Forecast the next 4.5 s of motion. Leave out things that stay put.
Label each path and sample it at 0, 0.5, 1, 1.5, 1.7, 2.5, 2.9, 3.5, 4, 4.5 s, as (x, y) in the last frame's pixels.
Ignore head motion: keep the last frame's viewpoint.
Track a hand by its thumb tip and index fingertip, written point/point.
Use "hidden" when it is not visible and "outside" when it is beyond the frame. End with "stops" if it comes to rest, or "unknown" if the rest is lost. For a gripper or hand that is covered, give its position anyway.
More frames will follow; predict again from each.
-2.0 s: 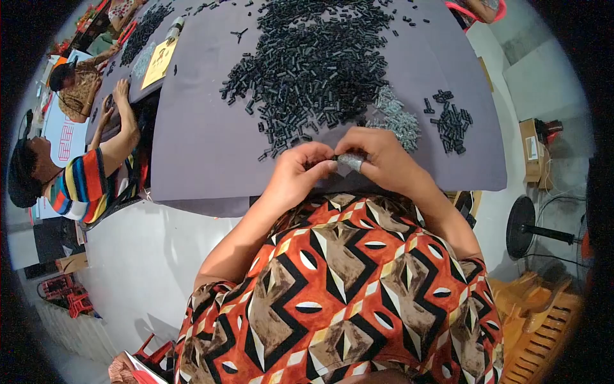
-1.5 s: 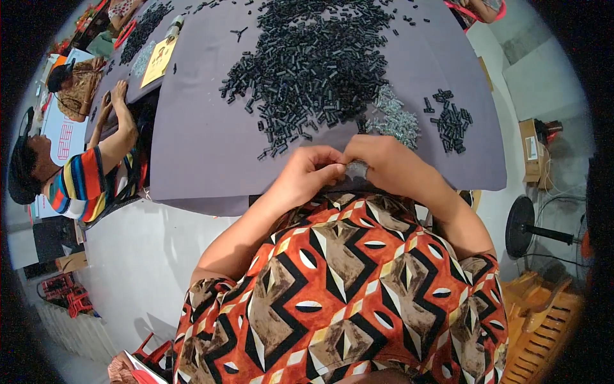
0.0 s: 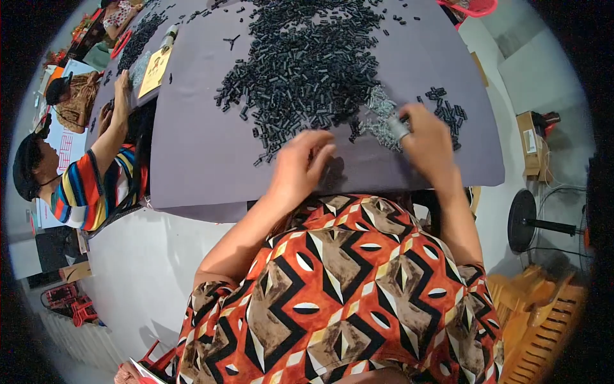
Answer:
small black plastic tube: hidden hidden hidden hidden hidden hidden hidden (333, 153) (341, 154) (345, 159)
left hand: (329, 149)/(329, 138) (348, 139)/(347, 132) (320, 136)/(322, 128) (324, 128)/(326, 122) (316, 130)/(316, 124) (327, 137)/(331, 127) (339, 133)/(338, 123) (331, 160)/(332, 153) (337, 162)/(339, 154) (342, 167)/(345, 155)
right hand: (395, 124)/(404, 118) (392, 137)/(388, 122) (374, 155)/(365, 145) (371, 153)/(362, 143) (374, 145)/(367, 135) (377, 132)/(367, 118) (382, 145)/(373, 129) (384, 145)/(376, 132) (369, 153)/(365, 140) (361, 165)/(351, 150)

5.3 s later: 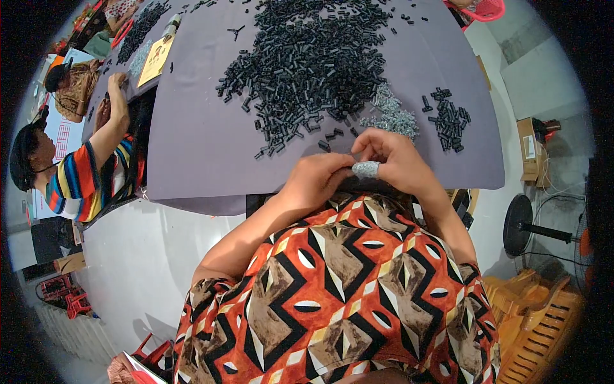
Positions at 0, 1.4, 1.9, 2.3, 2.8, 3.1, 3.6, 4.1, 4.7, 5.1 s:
small black plastic tube: (350, 168) (343, 159) (346, 157) (345, 151) (348, 160) (350, 157) (345, 158) (425, 101) hidden hidden
left hand: (348, 175)/(351, 163) (339, 164)/(343, 163) (342, 164)/(344, 157) (341, 159)/(345, 155) (346, 163)/(349, 163) (347, 162)/(350, 160) (346, 161)/(348, 159) (330, 144)/(332, 140) (337, 135)/(338, 129) (321, 134)/(325, 125)
right hand: (357, 168)/(357, 156) (351, 163)/(350, 153) (355, 161)/(352, 156) (365, 158)/(355, 129) (353, 172)/(350, 153) (354, 170)/(354, 153) (348, 166)/(352, 157) (424, 107)/(425, 96) (408, 123)/(403, 110) (375, 132)/(365, 120)

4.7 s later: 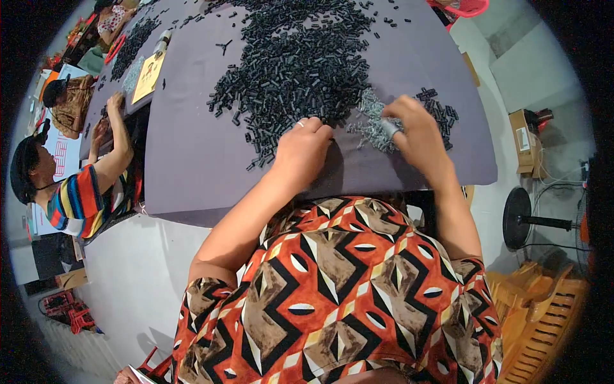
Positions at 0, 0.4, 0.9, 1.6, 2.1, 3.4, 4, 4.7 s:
left hand: (327, 142)/(328, 137) (310, 143)/(314, 134) (328, 127)/(331, 116) (336, 122)/(337, 111) (336, 122)/(336, 115) (319, 150)/(328, 144) (327, 151)/(337, 153) (325, 160)/(329, 160)
right hand: (395, 126)/(390, 113) (363, 137)/(353, 126) (382, 141)/(371, 125) (388, 138)/(378, 123) (386, 146)/(376, 131) (368, 139)/(357, 126) (350, 159)/(344, 147) (372, 123)/(362, 115)

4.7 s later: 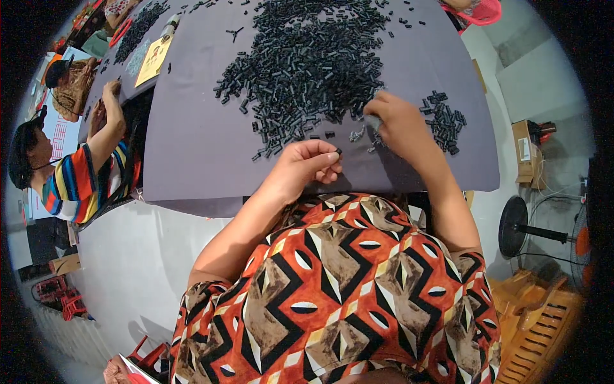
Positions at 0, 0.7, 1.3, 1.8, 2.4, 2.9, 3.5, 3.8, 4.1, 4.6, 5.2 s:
left hand: (332, 155)/(336, 155) (328, 152)/(333, 151) (328, 153)/(334, 152) (328, 153)/(334, 151) (329, 153)/(334, 151) (332, 151)/(335, 153) (334, 157)/(338, 156) (334, 158)/(339, 157) (336, 162)/(341, 159) (323, 145)/(330, 145) (338, 166)/(342, 165)
right hand: (381, 121)/(371, 113) (376, 122)/(368, 113) (377, 120)/(369, 114) (366, 118)/(362, 114) (367, 118)/(364, 111) (353, 150)/(352, 140) (356, 154)/(349, 146) (357, 154)/(350, 145) (350, 157)/(346, 148) (349, 161)/(349, 151) (355, 164)/(355, 157)

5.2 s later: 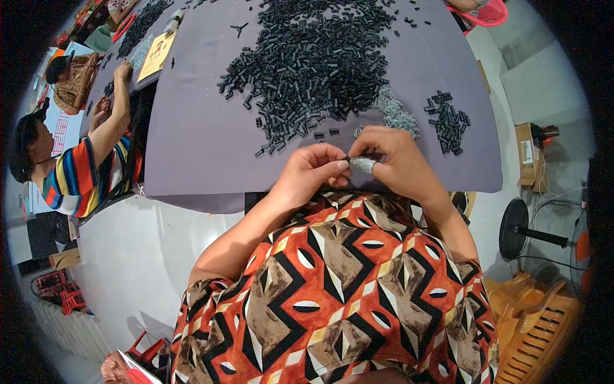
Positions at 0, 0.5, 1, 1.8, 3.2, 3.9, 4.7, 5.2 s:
small black plastic tube: (347, 159) (340, 159) (311, 159) (332, 156) (341, 161) (343, 153) (343, 162) (387, 133)
left hand: (342, 163)/(346, 162) (336, 164)/(342, 161) (308, 164)/(312, 161) (327, 160)/(330, 160) (338, 170)/(340, 165) (342, 161)/(342, 166) (342, 168)/(346, 169) (343, 172)/(347, 176)
right hand: (359, 162)/(359, 155) (357, 169)/(340, 156) (357, 138)/(345, 125) (342, 155)/(339, 146) (350, 163)/(349, 158) (363, 165)/(343, 136) (348, 174)/(348, 157) (340, 181)/(349, 170)

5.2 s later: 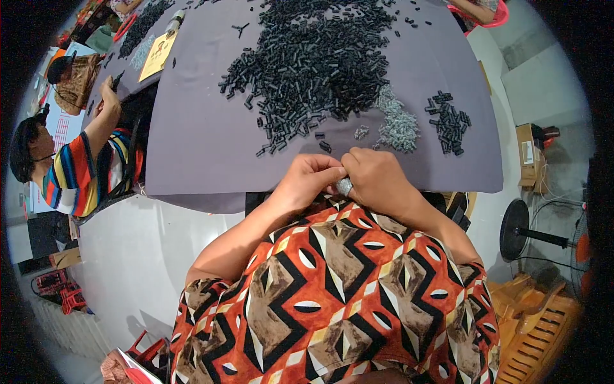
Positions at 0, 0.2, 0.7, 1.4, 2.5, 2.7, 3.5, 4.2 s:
small black plastic tube: (387, 133) (402, 124) (433, 104) hidden hidden hidden hidden hidden
left hand: (343, 172)/(347, 176) (344, 170)/(348, 175) (314, 139)/(318, 131) (308, 143)/(310, 134) (319, 149)/(323, 140) (317, 146)/(318, 136) (324, 149)/(329, 145) (327, 151)/(333, 147)
right hand: (340, 181)/(349, 170) (342, 178)/(355, 167) (441, 122)/(442, 108) (390, 142)/(382, 129) (376, 134)/(364, 126) (378, 134)/(367, 123) (367, 133)/(364, 124) (361, 147)/(348, 139)

